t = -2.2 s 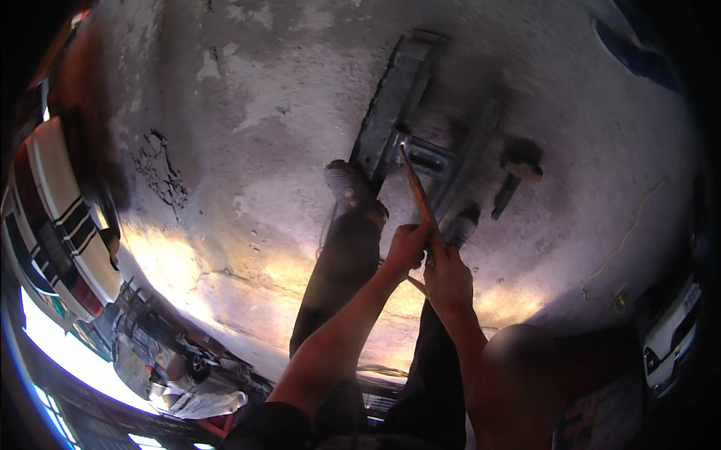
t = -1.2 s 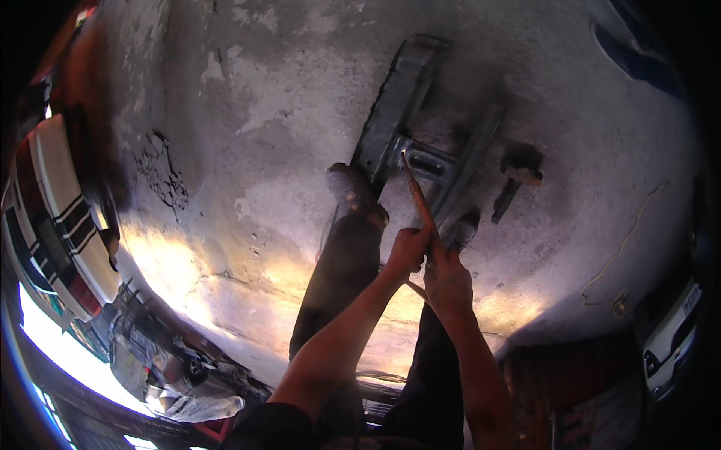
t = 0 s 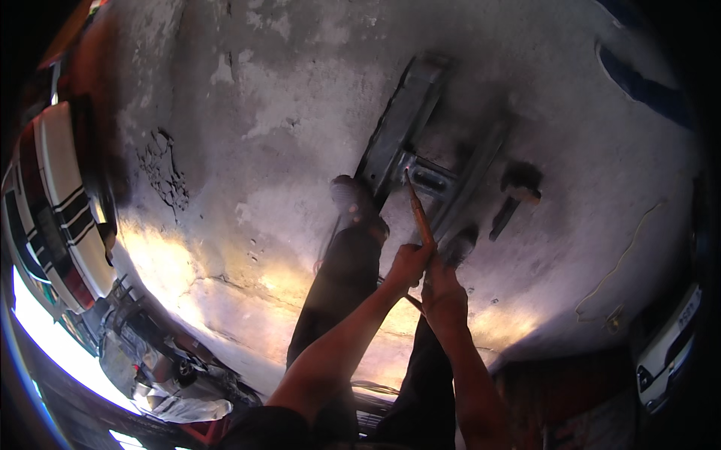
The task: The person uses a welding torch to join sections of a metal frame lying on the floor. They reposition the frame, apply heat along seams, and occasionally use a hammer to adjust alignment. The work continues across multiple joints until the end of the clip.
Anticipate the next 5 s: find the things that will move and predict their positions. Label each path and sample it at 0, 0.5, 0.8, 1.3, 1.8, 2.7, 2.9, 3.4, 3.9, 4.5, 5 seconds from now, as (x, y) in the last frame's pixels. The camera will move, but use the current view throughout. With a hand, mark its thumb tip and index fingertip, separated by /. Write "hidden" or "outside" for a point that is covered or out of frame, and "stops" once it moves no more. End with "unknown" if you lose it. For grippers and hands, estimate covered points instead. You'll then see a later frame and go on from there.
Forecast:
brass gas welding torch: (422, 224) (422, 226) (422, 227) (466, 237) (470, 235) (375, 208) (361, 204) (300, 230) (308, 235) stops
short sledgehammer: (515, 199) (515, 199) (515, 199) (515, 199) (515, 199) (521, 206) (519, 200) (403, 273) (433, 221) (429, 188) (405, 219)
left hand: (433, 244)/(428, 262) (434, 247)/(427, 263) (432, 245)/(429, 262) (461, 273)/(456, 276) (463, 284)/(456, 267) (380, 211)/(390, 227) (376, 216)/(388, 229) (318, 232)/(336, 242) (328, 238)/(342, 247) (321, 236)/(337, 243) (329, 238)/(346, 247)
right hand: (430, 286)/(434, 254) (429, 288)/(434, 257) (429, 289)/(434, 257) (462, 281)/(471, 262) (468, 276)/(471, 262) (504, 216)/(517, 212) (511, 218)/(516, 219) (426, 278)/(428, 262) (447, 247)/(451, 238) (439, 214)/(441, 201) (425, 234)/(428, 222)

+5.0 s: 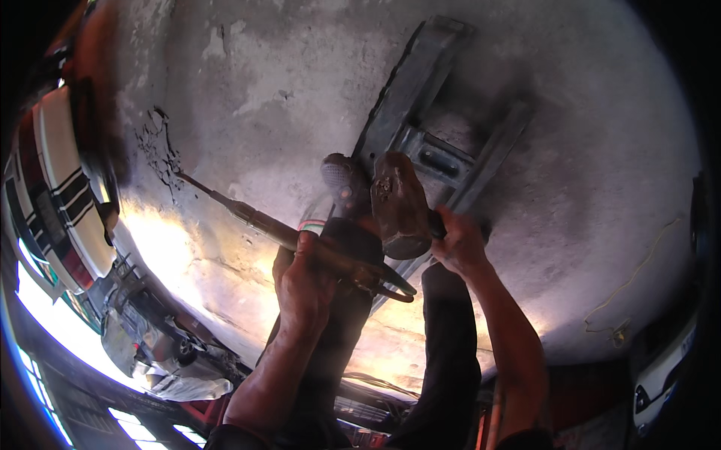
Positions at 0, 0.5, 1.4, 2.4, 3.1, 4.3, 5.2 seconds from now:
brass gas welding torch: (277, 231) (281, 232) (270, 229) (357, 217) (440, 352) (268, 389) (213, 319)
short sledgehammer: (408, 210) (417, 227) (404, 209) (547, 240) (531, 241) stops
left hand: (304, 231)/(325, 243) (304, 231)/(325, 240) (290, 226)/(307, 234) (368, 224)/(389, 240) (422, 382)/(415, 370) (214, 206)/(209, 199) (316, 220)/(308, 216)
right hand: (432, 230)/(436, 216) (438, 259)/(441, 244) (428, 228)/(432, 213) (516, 272)/(533, 263) (410, 409)/(428, 379) (228, 403)/(248, 402) (191, 321)/(189, 321)

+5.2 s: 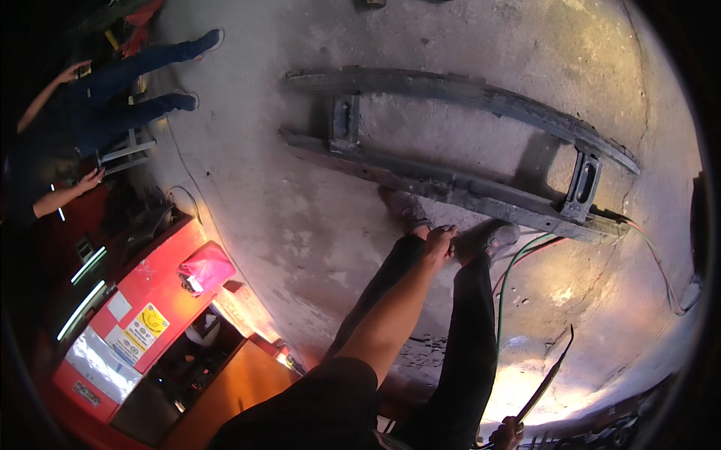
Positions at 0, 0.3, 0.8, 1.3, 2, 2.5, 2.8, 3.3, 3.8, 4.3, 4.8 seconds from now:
brass gas welding torch: (536, 395) (524, 373) (531, 370) (517, 384) (536, 394) (550, 401) (531, 402) (536, 407) (527, 397) (512, 378) (544, 355)
dark metal bumper frame: (456, 146) (438, 140) (442, 143) (460, 151) (467, 114) (475, 101) (458, 109) (431, 163) (464, 98) (467, 79) (462, 82)
left hand: (451, 223)/(453, 231) (438, 201)/(447, 205) (445, 225)/(446, 217) (443, 197)/(451, 192) (468, 124)/(463, 131) (468, 114)/(469, 111) (453, 131)/(454, 130) (440, 178)/(444, 178) (414, 43)/(417, 53) (431, 51)/(420, 60) (410, 136)/(407, 134)
right hand: (510, 419)/(509, 422) (502, 404)/(497, 412) (510, 403)/(508, 400) (491, 415)/(496, 419) outside (515, 441)/(517, 443) (502, 439)/(500, 440) (505, 439)/(504, 439) (492, 423)/(489, 433) (476, 415)/(475, 423) (502, 399)/(510, 393)

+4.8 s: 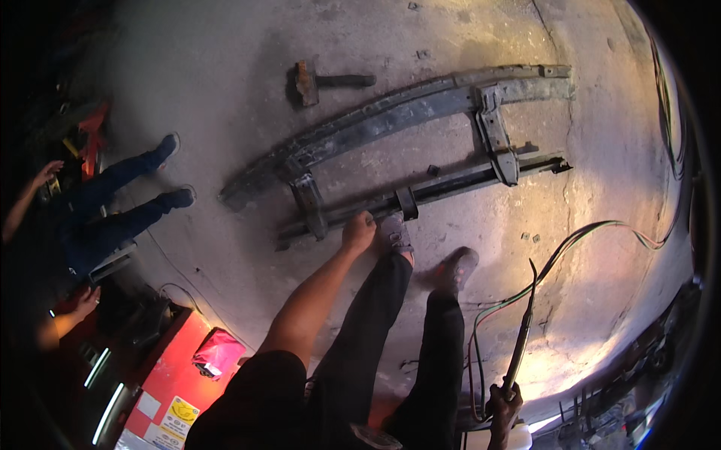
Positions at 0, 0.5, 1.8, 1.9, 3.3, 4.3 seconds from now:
brass gas welding torch: (518, 350) (530, 284) (517, 338) (519, 343) (501, 439) outside
small red lighter: hidden (442, 272) hidden hidden (438, 350) (544, 433)
left hand: (372, 224)/(369, 222) (431, 281)/(429, 283) (496, 380)/(494, 376) (497, 387)/(494, 384) (433, 337)/(464, 322) (559, 421)/(553, 426)
right hand: (495, 389)/(502, 383) (505, 328)/(510, 320) (490, 393)/(514, 361) (490, 399)/(514, 368) outside outside

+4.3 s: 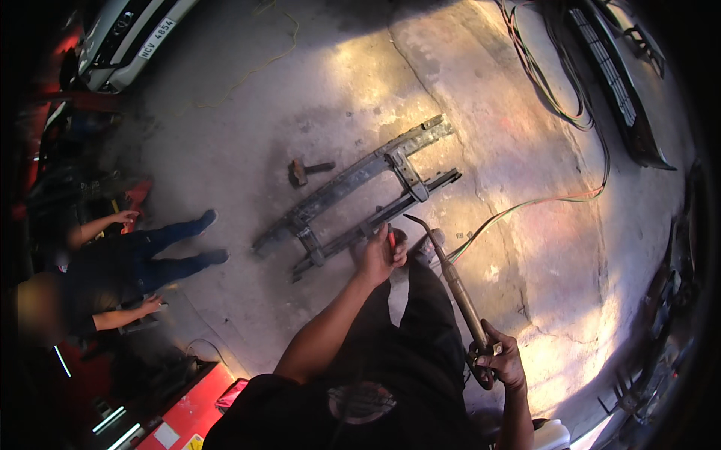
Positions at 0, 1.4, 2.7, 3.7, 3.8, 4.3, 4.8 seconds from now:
brass gas welding torch: (463, 299) (457, 281) hidden (462, 219) (463, 219) (459, 210) (447, 198)
left hand: (384, 223)/(399, 240) (340, 295)/(334, 291) (323, 230)/(317, 235) (318, 137)/(310, 141) (313, 141)/(305, 145) (317, 145)/(310, 152) (357, 165)/(348, 166)
right hand: (475, 362)/(482, 320) (454, 316)/(454, 314) unknown

